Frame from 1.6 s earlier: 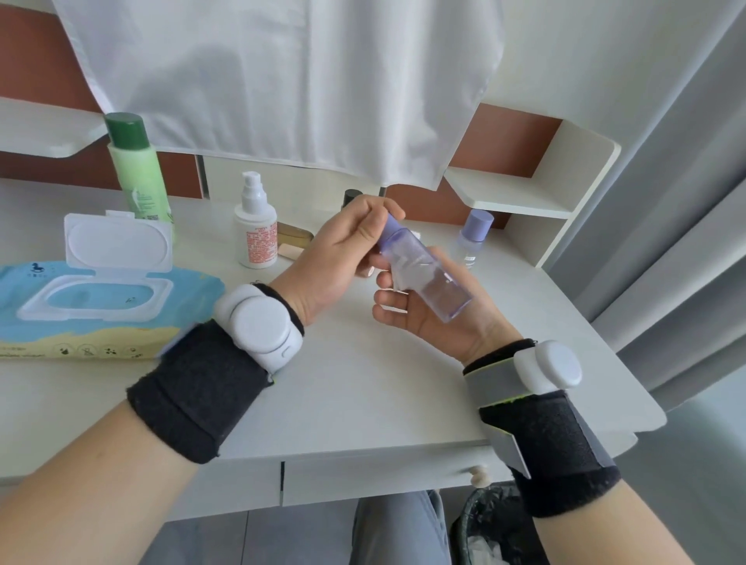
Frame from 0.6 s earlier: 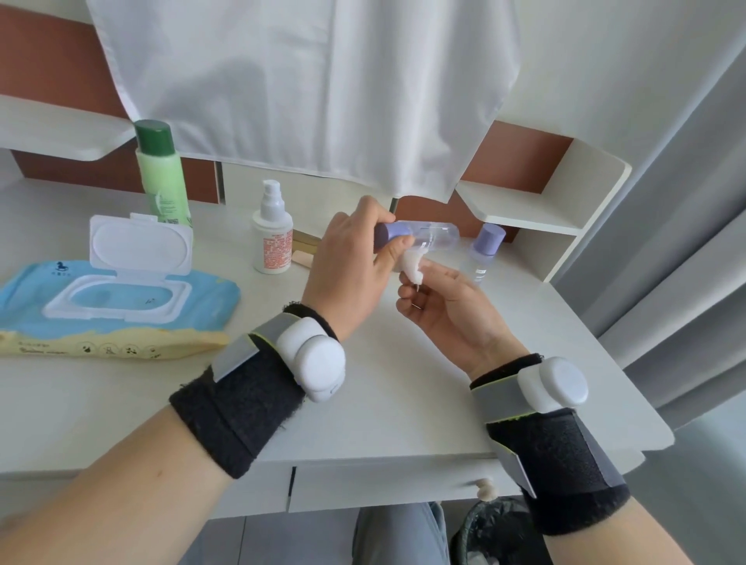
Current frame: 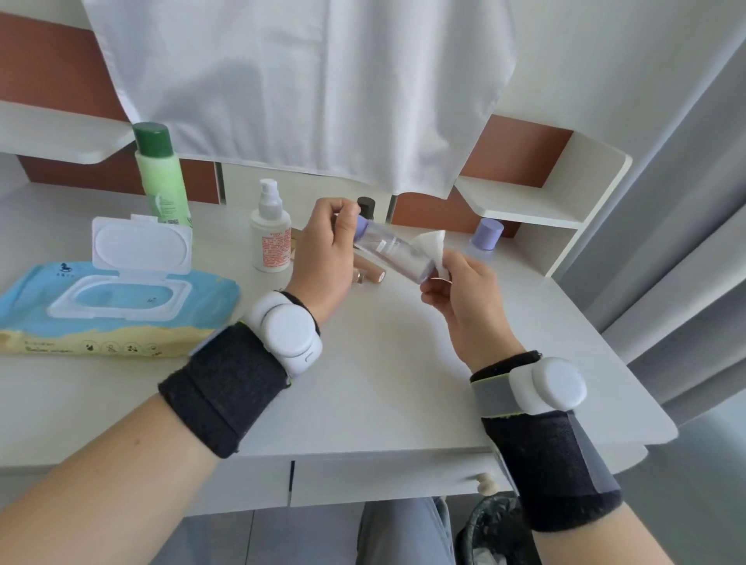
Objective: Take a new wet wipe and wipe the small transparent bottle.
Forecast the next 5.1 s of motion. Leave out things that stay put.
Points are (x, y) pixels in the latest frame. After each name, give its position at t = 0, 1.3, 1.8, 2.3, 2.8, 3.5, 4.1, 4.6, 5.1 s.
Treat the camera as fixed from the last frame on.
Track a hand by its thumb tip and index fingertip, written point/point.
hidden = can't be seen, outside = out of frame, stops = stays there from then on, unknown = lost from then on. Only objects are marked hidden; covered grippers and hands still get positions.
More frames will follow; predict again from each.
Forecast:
small clear bottle with purple cap: (392, 249) (378, 234) (390, 261) (421, 270) (422, 283) (390, 315) (376, 304) (410, 297) (408, 267)
crumpled white wet wipe: (432, 249) (423, 252) (441, 251) (473, 235) (472, 234) (467, 289) (462, 291) (476, 298) (564, 314)
left hand: (346, 202)/(354, 210) (332, 196)/(332, 201) (399, 213)/(384, 218) (445, 230)/(440, 214) (446, 223)/(456, 221) (405, 266)/(427, 265) (353, 307)/(377, 288) (411, 265)/(416, 273) (522, 324)/(530, 289)
right hand: (440, 262)/(423, 260) (422, 264)/(415, 258) (446, 256)/(439, 253) (467, 247)/(468, 246) (461, 254)/(461, 242) (474, 300)/(473, 300) (468, 304)/(469, 304) (481, 310)/(482, 309) (579, 327)/(588, 346)

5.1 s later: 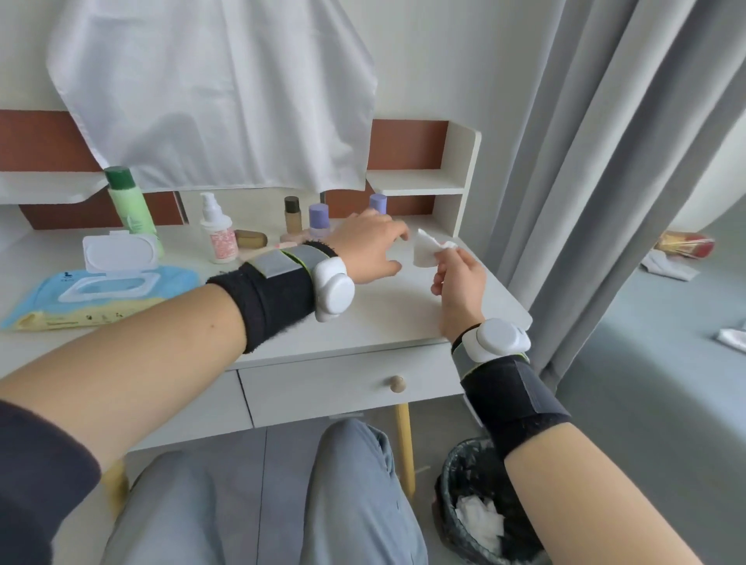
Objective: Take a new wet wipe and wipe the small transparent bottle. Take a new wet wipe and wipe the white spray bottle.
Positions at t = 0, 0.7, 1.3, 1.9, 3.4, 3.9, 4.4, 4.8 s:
crumpled white wet wipe: (429, 248) (546, 406) hidden hidden hidden hidden hidden hidden
white wet wipe sheet: hidden hidden hidden hidden hidden (99, 271) (97, 166) (162, 196)
blue and yellow wet wipe pack: (103, 296) (103, 296) (103, 296) (103, 296) (64, 293) (64, 292) (68, 286) (81, 282)
left hand: (403, 261)/(409, 237) (534, 335)/(544, 335) (427, 286)/(435, 270) (165, 265)/(166, 252) (82, 262)/(75, 273) (78, 252)/(78, 272) (85, 254)/(101, 284) (138, 302)/(148, 295)
right hand: (445, 257)/(445, 266) (586, 359)/(560, 347) (475, 278)/(461, 269) (204, 262)/(199, 251) (105, 283)/(107, 284) (117, 253)/(109, 260) (121, 122)/(106, 126) (167, 157)/(157, 158)

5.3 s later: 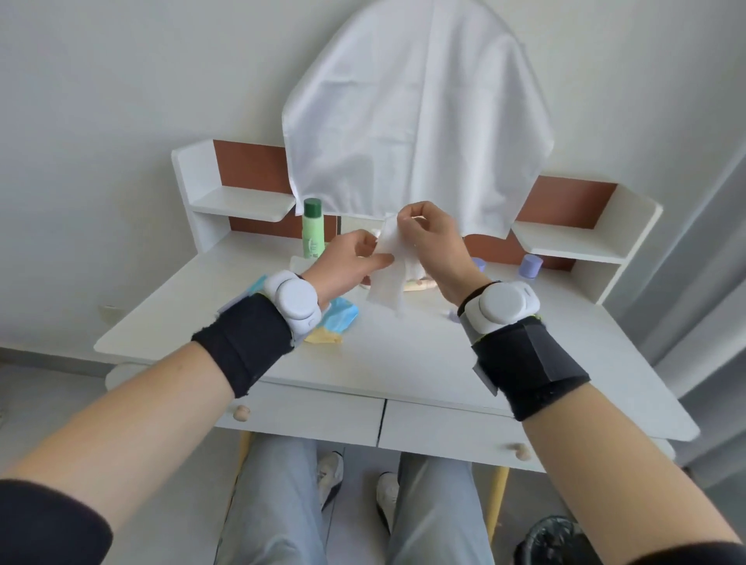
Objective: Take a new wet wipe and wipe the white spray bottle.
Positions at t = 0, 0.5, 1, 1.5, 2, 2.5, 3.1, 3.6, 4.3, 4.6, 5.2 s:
white wet wipe sheet: (390, 266) (428, 310) (396, 299) (392, 300) (394, 276) (388, 281) (388, 264) (405, 277) (417, 304) (403, 299) (375, 293)
left hand: (393, 256)/(384, 251) (362, 317)/(357, 319) (395, 281)/(393, 270) (394, 285)/(390, 282) (379, 270)/(360, 275) (368, 301)/(354, 305) (363, 276)/(366, 265) (352, 287)/(342, 291) (419, 302)/(421, 278) (391, 275)/(406, 273) (376, 273)/(386, 266)
right hand: (404, 214)/(398, 221) (417, 256)/(411, 263) (386, 275)/(383, 268) (417, 267)/(406, 276) (425, 260)/(439, 247) (425, 249)/(436, 237) (441, 237)/(446, 243) (451, 242)/(464, 243) (407, 259)/(397, 233) (442, 224)/(416, 246) (399, 267)/(377, 294)

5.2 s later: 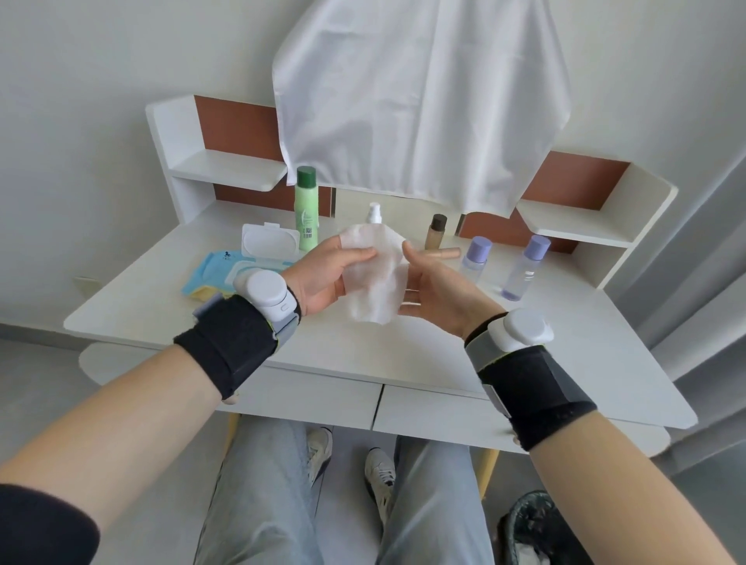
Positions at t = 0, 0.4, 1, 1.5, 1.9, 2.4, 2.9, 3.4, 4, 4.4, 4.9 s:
white wet wipe sheet: (374, 273) (385, 274) (381, 268) (385, 248) (398, 259) (384, 254) (379, 273) (377, 284) (394, 265) (413, 263) (417, 233)
white spray bottle with red label: (374, 217) (374, 217) (374, 217) (374, 217) (374, 217) (374, 217) (374, 217) (374, 217) (374, 217) (376, 229) (388, 236)
left hand: (376, 251)/(387, 243) (369, 254)/(380, 248) (369, 249)/(381, 240) (356, 239)/(374, 237) (359, 229)/(386, 248) (342, 236)/(363, 242) (337, 250)/(352, 255) (364, 245)/(395, 232) (365, 221)/(357, 206) (386, 244)/(367, 225) (392, 229)/(398, 244)
right hand: (402, 245)/(376, 273) (406, 253)/(398, 249) (401, 256)/(394, 249) (419, 252)/(408, 251) (419, 249)/(424, 248) (413, 256)/(417, 252) (409, 258)/(391, 234) (371, 277)/(365, 276) (396, 254)/(384, 247) (422, 246)/(413, 241) (420, 232)/(404, 236)

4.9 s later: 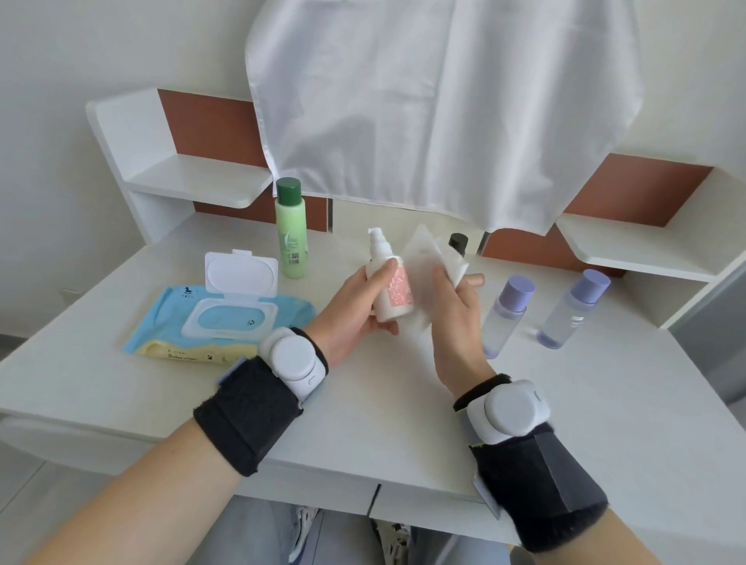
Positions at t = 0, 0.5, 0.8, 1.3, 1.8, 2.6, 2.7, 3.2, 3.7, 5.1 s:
white wet wipe sheet: (429, 268) (400, 270) (408, 266) (374, 332) (390, 333) (374, 336) (394, 332) (390, 283) (422, 345) (409, 325)
white spray bottle with red label: (389, 280) (386, 281) (385, 273) (376, 293) (387, 296) (366, 298) (377, 293) (356, 280) (380, 294) (387, 275)
left hand: (396, 261)/(405, 276) (380, 252)/(400, 262) (386, 258)/(404, 245) (385, 250)/(404, 265) (395, 255)/(415, 269) (385, 248)/(394, 265) (378, 244)/(404, 261) (367, 243)/(373, 286) (388, 250)/(412, 260) (423, 289)/(399, 265)
right hand: (433, 265)/(412, 272) (403, 271)/(406, 261) (395, 267)/(374, 271) (386, 271)/(362, 291) (414, 262)/(375, 262) (372, 283)/(359, 300) (409, 271)/(371, 278) (364, 293)/(389, 255) (413, 268)/(381, 296) (407, 291)/(390, 286)

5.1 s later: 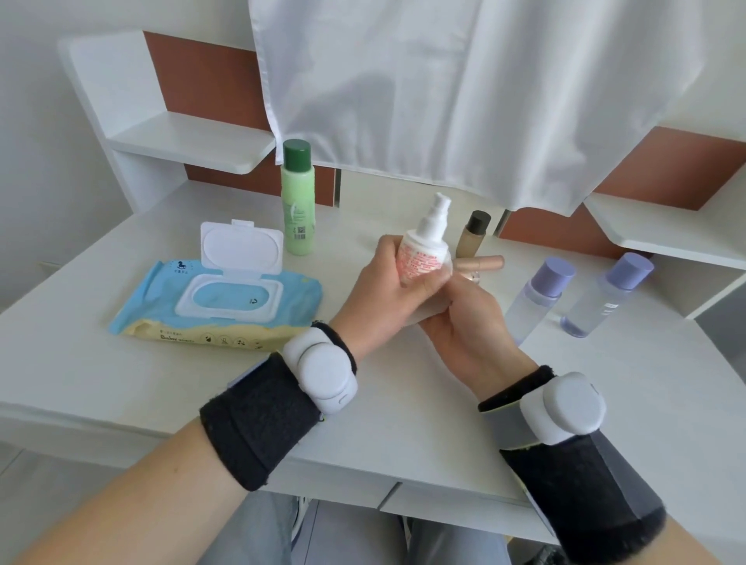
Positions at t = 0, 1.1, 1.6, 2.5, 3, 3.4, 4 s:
white wet wipe sheet: (429, 309) (487, 250) (461, 249) (470, 241) (479, 244) (486, 240) (478, 244)
white spray bottle with red label: (424, 250) (432, 267) (415, 273) (435, 278) (436, 276) (428, 273) (422, 270)
left hand: (449, 270)/(420, 243) (437, 243)/(444, 262) (420, 236)/(441, 278) (461, 266)/(444, 275) (465, 282)/(431, 274) (454, 278)/(426, 269) (458, 288)/(422, 257)
right hand: (428, 272)/(407, 265) (464, 252)/(457, 260) (449, 243)/(415, 248) (456, 239)/(426, 258) (466, 249)/(447, 246) (482, 243)/(449, 243) (478, 248)/(481, 274)

